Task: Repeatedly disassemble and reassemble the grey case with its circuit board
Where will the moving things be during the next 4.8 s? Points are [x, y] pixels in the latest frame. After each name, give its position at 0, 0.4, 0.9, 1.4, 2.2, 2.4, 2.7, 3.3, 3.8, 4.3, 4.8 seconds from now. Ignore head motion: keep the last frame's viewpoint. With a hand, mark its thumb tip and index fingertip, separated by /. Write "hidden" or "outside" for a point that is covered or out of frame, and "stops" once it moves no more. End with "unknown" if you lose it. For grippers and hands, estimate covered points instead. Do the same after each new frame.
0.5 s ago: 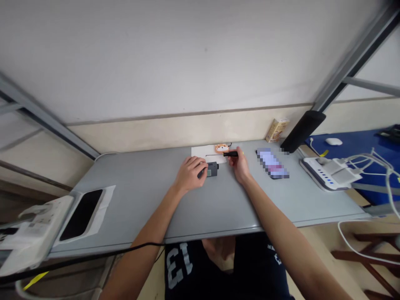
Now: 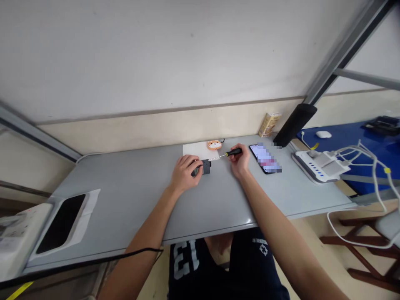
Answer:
black and yellow screwdriver: [232, 152] [230, 154] [226, 151] [207, 156] [220, 151] [221, 150] [222, 149] [216, 155] [215, 156] [208, 158] [215, 152]
left hand: [200, 168]/[203, 167] [203, 168]/[206, 165] [200, 167]/[204, 165] [183, 161]/[186, 159] [194, 165]/[195, 167] [200, 178]/[199, 165] [200, 182]/[200, 163] [181, 158]/[189, 162] [185, 164]/[191, 166] stops
right hand: [238, 143]/[234, 150] [236, 146]/[233, 151] [233, 143]/[226, 149] [210, 156]/[206, 155] [230, 143]/[220, 148] [230, 143]/[221, 147] [232, 142]/[223, 147] [224, 145]/[216, 152] [223, 146]/[215, 153] [211, 153]/[207, 156] [223, 146]/[216, 150]

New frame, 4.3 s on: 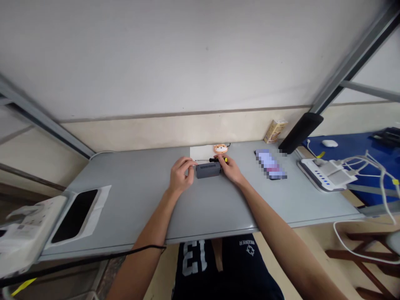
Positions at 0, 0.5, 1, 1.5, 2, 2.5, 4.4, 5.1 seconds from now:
black and yellow screwdriver: [216, 160] [223, 155] [240, 157] [241, 157] [241, 158] [240, 157] hidden [236, 175]
left hand: [193, 166]/[198, 167] [193, 167]/[199, 166] [211, 173]/[216, 164] [211, 172]/[216, 164] [209, 171]/[216, 164] [208, 172]/[217, 164] [196, 166]/[199, 161] [199, 168]/[202, 169]
right hand: [218, 156]/[214, 158] [231, 149]/[223, 153] [246, 150]/[244, 154] stops

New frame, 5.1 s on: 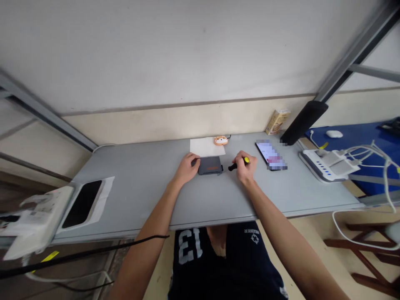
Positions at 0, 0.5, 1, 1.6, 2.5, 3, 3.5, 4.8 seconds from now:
black and yellow screwdriver: [235, 166] [235, 168] [218, 170] [219, 169] [231, 157] [233, 156] [234, 155] [239, 154]
grey case base: [209, 167] [210, 168] [209, 168] [210, 167] [211, 167] [208, 167] [208, 167] [210, 177]
grey case cover with orange lettering: [210, 165] [210, 165] [210, 165] [209, 165] [211, 165] [208, 165] [208, 165] [210, 175]
left hand: [198, 160]/[202, 160] [198, 157]/[203, 157] [197, 158]/[204, 159] [198, 161]/[203, 161] [208, 165]/[209, 165] [195, 151]/[196, 152] [201, 159]/[201, 155] [207, 165]/[208, 164]
right hand: [238, 158]/[234, 165] [239, 159]/[235, 167] [221, 162]/[218, 170] [223, 159]/[219, 168] [238, 148]/[232, 154] [241, 148]/[234, 153] [241, 147]/[235, 152] [247, 145]/[240, 153]

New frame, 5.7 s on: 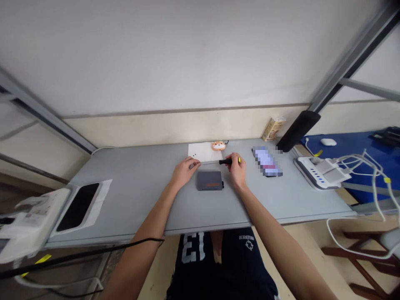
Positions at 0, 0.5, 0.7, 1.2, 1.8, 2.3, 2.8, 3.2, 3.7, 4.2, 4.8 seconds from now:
black and yellow screwdriver: [226, 162] [231, 160] [235, 160] [231, 171] [227, 170] [229, 169] [229, 168] [222, 173] [226, 168] [224, 167] [234, 160]
grey case base: [209, 182] [209, 182] [209, 182] [210, 175] [208, 175] [208, 173] [205, 173] stops
grey case cover with orange lettering: [209, 180] [209, 180] [209, 181] [210, 173] [212, 172] [222, 171] [227, 169] stops
left hand: [200, 164]/[200, 165] [195, 158]/[196, 158] [202, 178]/[203, 165] [206, 182]/[206, 166] [210, 183]/[209, 164] [205, 182]/[206, 164] [202, 176]/[205, 165] [203, 179]/[207, 172] [202, 175]/[204, 177] [202, 175]/[203, 176] [210, 153]/[210, 154]
right hand: [234, 153]/[227, 159] [240, 153]/[232, 158] [244, 153]/[237, 157] [235, 161]/[237, 174] [230, 166]/[224, 172] [235, 160]/[230, 168] [237, 159]/[231, 167] [227, 163]/[223, 172] [232, 158]/[227, 167] [232, 156]/[226, 165] [244, 151]/[236, 157]

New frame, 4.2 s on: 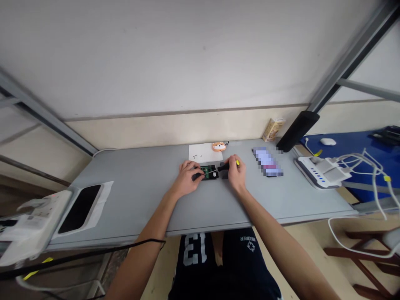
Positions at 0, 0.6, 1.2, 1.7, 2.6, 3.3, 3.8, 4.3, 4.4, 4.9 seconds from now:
black and yellow screwdriver: [224, 167] [235, 160] [220, 154] [205, 153] stops
left hand: [203, 176]/[204, 176] [210, 153]/[211, 154] [196, 165]/[198, 168] stops
right hand: [232, 156]/[226, 165] [244, 151]/[236, 157] [226, 142]/[222, 153] [205, 142]/[207, 147] [212, 134]/[206, 141] [215, 134]/[208, 140] [214, 135]/[209, 143] [215, 136]/[209, 146] stops

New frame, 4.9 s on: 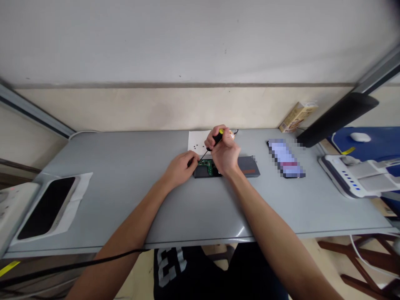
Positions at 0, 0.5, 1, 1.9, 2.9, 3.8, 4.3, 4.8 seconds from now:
black and yellow screwdriver: [213, 143] [229, 136] [261, 134] [252, 142] [241, 148] [238, 146] [238, 146] [237, 149]
green circuit board: [210, 167] [210, 167] [210, 167] [212, 160] [219, 188] stops
tiny black screw: hidden [207, 153] [216, 145] [220, 147] stops
left hand: [197, 159]/[199, 162] [198, 159]/[199, 159] [216, 146]/[215, 147] [217, 172]/[218, 151] [193, 161]/[195, 163] [188, 155]/[193, 150] [188, 156]/[193, 150] [191, 158]/[195, 158]
right hand: [231, 122]/[219, 135] [253, 116]/[240, 127] [285, 119]/[274, 125] [242, 139]/[240, 144] [230, 155]/[231, 149] [229, 141]/[226, 143] [228, 143]/[225, 143] [227, 152]/[225, 150]

